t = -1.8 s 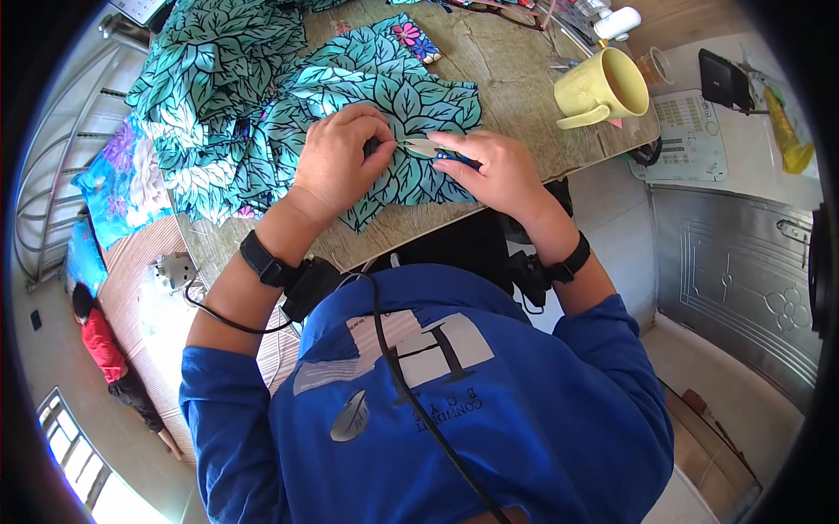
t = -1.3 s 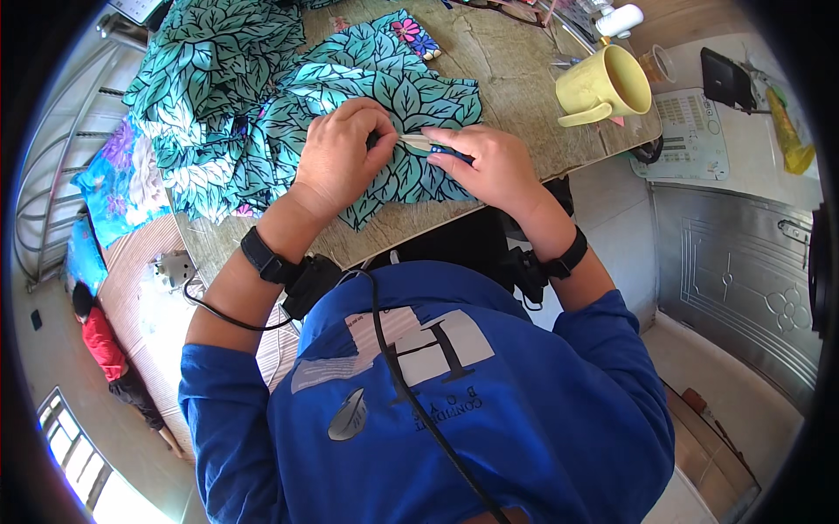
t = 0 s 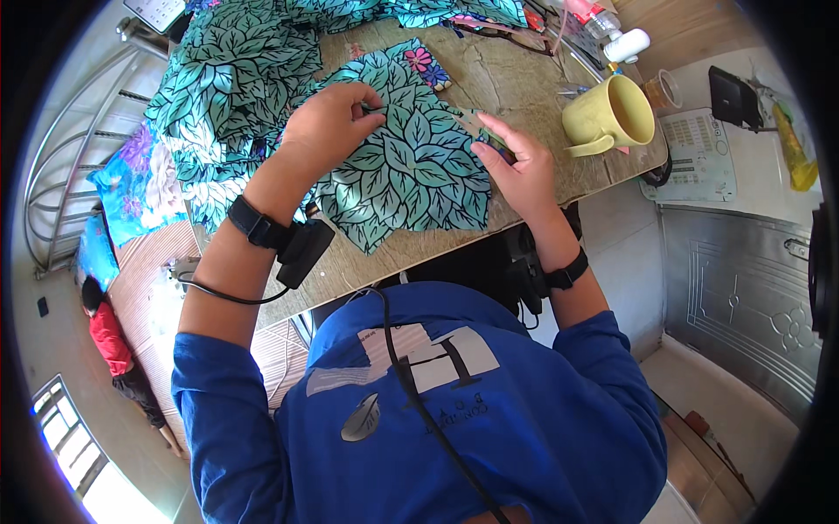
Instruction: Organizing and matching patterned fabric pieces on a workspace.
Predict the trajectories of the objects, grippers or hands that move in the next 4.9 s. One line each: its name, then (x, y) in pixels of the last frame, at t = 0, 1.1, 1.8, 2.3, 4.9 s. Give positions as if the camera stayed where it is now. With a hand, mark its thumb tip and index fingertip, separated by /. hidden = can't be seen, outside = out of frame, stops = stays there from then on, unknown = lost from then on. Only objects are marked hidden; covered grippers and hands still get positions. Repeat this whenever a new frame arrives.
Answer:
thread snips with blue handles: (480, 132) (482, 131) (437, 125) (432, 123) (473, 123)
teal leaf-print fabric piece: (406, 165) (200, 68) (224, 71) (224, 71) hidden
teal leaf-print fabric piece: hidden (387, 154) (387, 154) (387, 154) (137, 41)
left hand: (376, 122)/(370, 110) (133, 72)/(128, 74) (400, 109)/(392, 106) (400, 104)/(389, 104) (112, 43)/(117, 25)
right hand: (471, 148)/(480, 115) (472, 145)/(479, 113) (432, 140)/(436, 113) (425, 137)/(430, 113) (458, 134)/(466, 104)

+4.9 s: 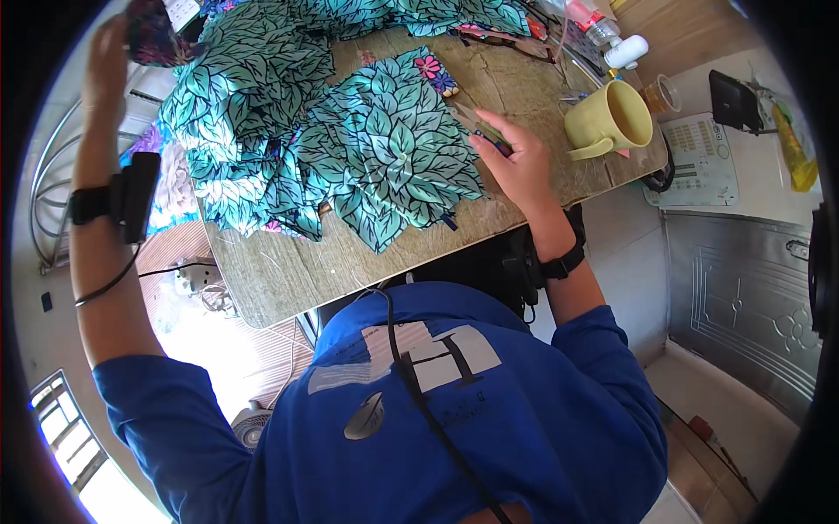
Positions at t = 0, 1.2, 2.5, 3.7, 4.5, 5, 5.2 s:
thread snips with blue handles: (481, 128) (437, 159) (456, 145) (463, 140) (432, 130) (463, 88) (484, 80)
teal leaf-print fabric piece: (157, 37) (242, 53) (242, 53) hidden hidden hidden hidden
teal leaf-print fabric piece: (402, 155) (402, 155) (402, 155) (218, 55) (237, 75) stops
teal leaf-print fabric piece: hidden hidden hidden (386, 154) (391, 143) (411, 90) (424, 91)
left hand: (132, 36)/(138, 20) (401, 143)/(398, 138) (363, 99)/(364, 88) (166, 60)/(152, 45) (365, 129)/(371, 114) (360, 79)/(361, 65) (363, 83)/(378, 65)
right hand: (467, 139)/(474, 111) (433, 174)/(433, 147) (446, 157)/(449, 125) (450, 152)/(456, 118) (433, 140)/(436, 120) (450, 96)/(458, 83) (466, 87)/(477, 74)

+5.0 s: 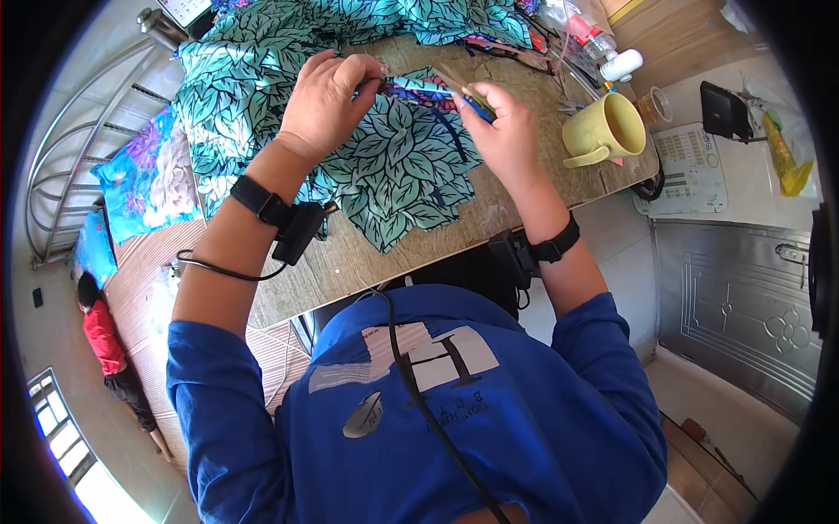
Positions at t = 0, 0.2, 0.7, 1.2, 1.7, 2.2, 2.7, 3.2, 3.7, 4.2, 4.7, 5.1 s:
thread snips with blue handles: (467, 96) (488, 89) (528, 118) (478, 176) (458, 165) (448, 158) (449, 160) (455, 156) (481, 145) (487, 145) (481, 149) (443, 144)
teal leaf-print fabric piece: (417, 96) (429, 97) (424, 91) (419, 166) (419, 166) (419, 166) (419, 166) (419, 166) (419, 166) (416, 139) (242, 62) (242, 62)
left hand: (368, 83)/(371, 69) (370, 87)/(387, 70) (340, 87)/(362, 74) (386, 200)/(395, 179) (424, 154)/(413, 149) (413, 143)/(403, 142) (415, 144)/(405, 143) (409, 139)/(402, 141) (385, 101)/(389, 86) (410, 103)/(398, 90) (178, 47)/(153, 51) (397, 127)/(404, 113)
right hand: (455, 103)/(462, 91) (471, 95)/(481, 83) (508, 111)/(519, 96) (471, 195)/(471, 168) (454, 180)/(457, 154) (445, 175)/(446, 151) (443, 171)/(444, 151) (447, 165)/(449, 144) (467, 154)/(476, 127) (475, 156)/(484, 128) (466, 158)/(473, 130) (435, 158)/(442, 136)

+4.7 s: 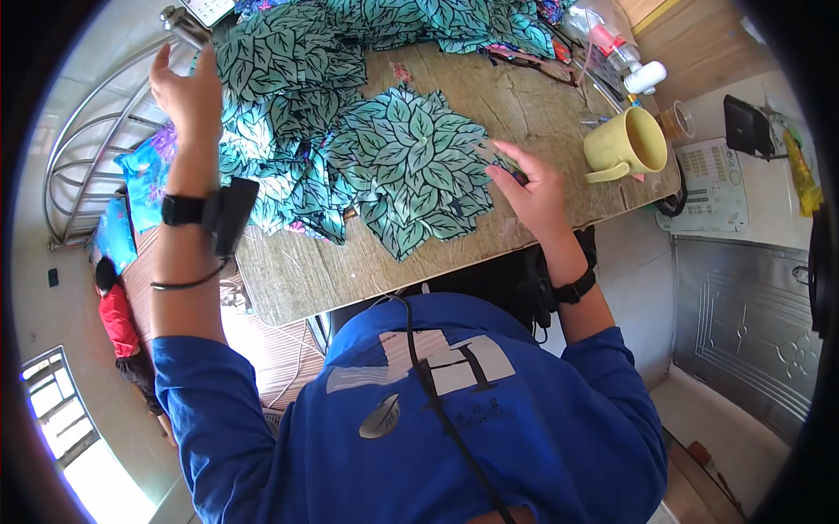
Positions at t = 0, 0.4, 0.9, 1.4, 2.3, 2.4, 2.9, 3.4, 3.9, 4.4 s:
thread snips with blue handles: (502, 161) (464, 154) (454, 151) (450, 149) (453, 150) (452, 150) (452, 151) (457, 145) (489, 131) (485, 141)
left hand: (202, 47)/(176, 50) (419, 136)/(427, 121) (431, 133)/(417, 130) (422, 122)/(411, 122) (429, 133)/(421, 130) (428, 133)/(420, 130) (423, 129)/(416, 128) (415, 117)/(410, 116) (203, 46)/(176, 46) (391, 101)/(379, 83)
right hand: (487, 169)/(495, 142) (456, 168)/(464, 146) (443, 160)/(450, 140) (442, 160)/(450, 141) (442, 161)/(451, 142) (442, 160)/(451, 140) (442, 161)/(448, 141) (446, 155)/(452, 134) (475, 140)/(487, 120) (471, 148)/(483, 123)

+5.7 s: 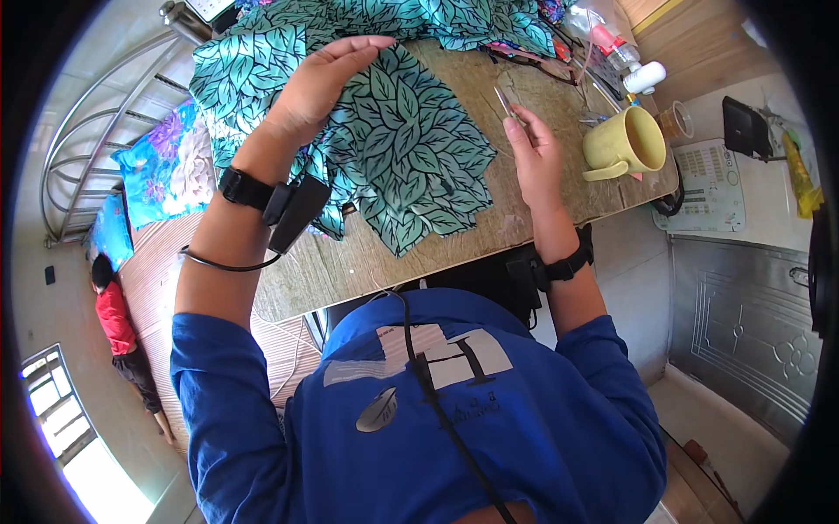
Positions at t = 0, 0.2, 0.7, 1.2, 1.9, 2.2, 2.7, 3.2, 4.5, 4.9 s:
thread snips with blue handles: (513, 114) (511, 110) (502, 115) (476, 134) (457, 138) (464, 135) (455, 146) (456, 142) (438, 153) (444, 147)
teal leaf-print fabric piece: (406, 128) (356, 100) (250, 46) (261, 61) stops
left hand: (372, 51)/(392, 46) (337, 16)/(362, 10) (173, 35)/(180, 18) (407, 148)/(412, 139) (410, 144)/(403, 138) (412, 148)/(406, 141) (405, 139)/(401, 135) (412, 147)/(407, 141) (404, 137)/(396, 137) (401, 133)/(394, 133)
right hand: (503, 121)/(506, 109) (506, 115)/(503, 103) (496, 119)/(498, 105) (462, 143)/(470, 120) (446, 148)/(451, 125) (452, 147)/(456, 125) (447, 157)/(452, 132) (447, 156)/(453, 131) (431, 165)/(433, 142) (434, 159)/(440, 138)

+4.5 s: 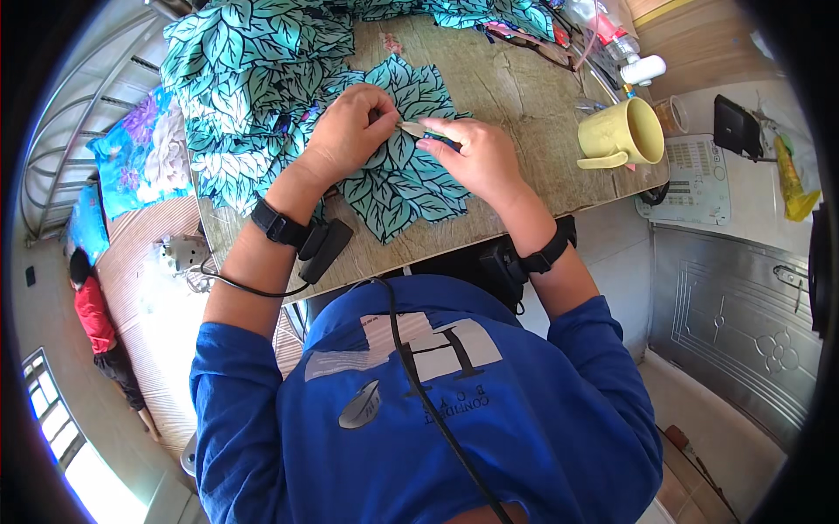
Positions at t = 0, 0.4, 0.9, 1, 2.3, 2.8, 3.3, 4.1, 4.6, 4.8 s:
thread snips with blue handles: (427, 134) (434, 127) (469, 114) (468, 114) (449, 130) (437, 148) stops
teal leaf-print fabric piece: (399, 140) (399, 140) (400, 140) (400, 139) (244, 35) stops
left hand: (391, 116)/(382, 116) (388, 111)/(380, 111) (371, 72)/(364, 58) (373, 72)/(365, 58) (372, 129)/(377, 118) (388, 134)/(389, 125) (392, 132)/(391, 126) (400, 130)/(391, 125) (408, 131)/(397, 125) (398, 125)/(388, 122)
right hand: (419, 146)/(422, 122) (423, 140)/(430, 118) (455, 122)/(466, 97) (455, 122)/(466, 97) (443, 140)/(451, 111) (430, 160)/(434, 133) (425, 160)/(430, 139) stops

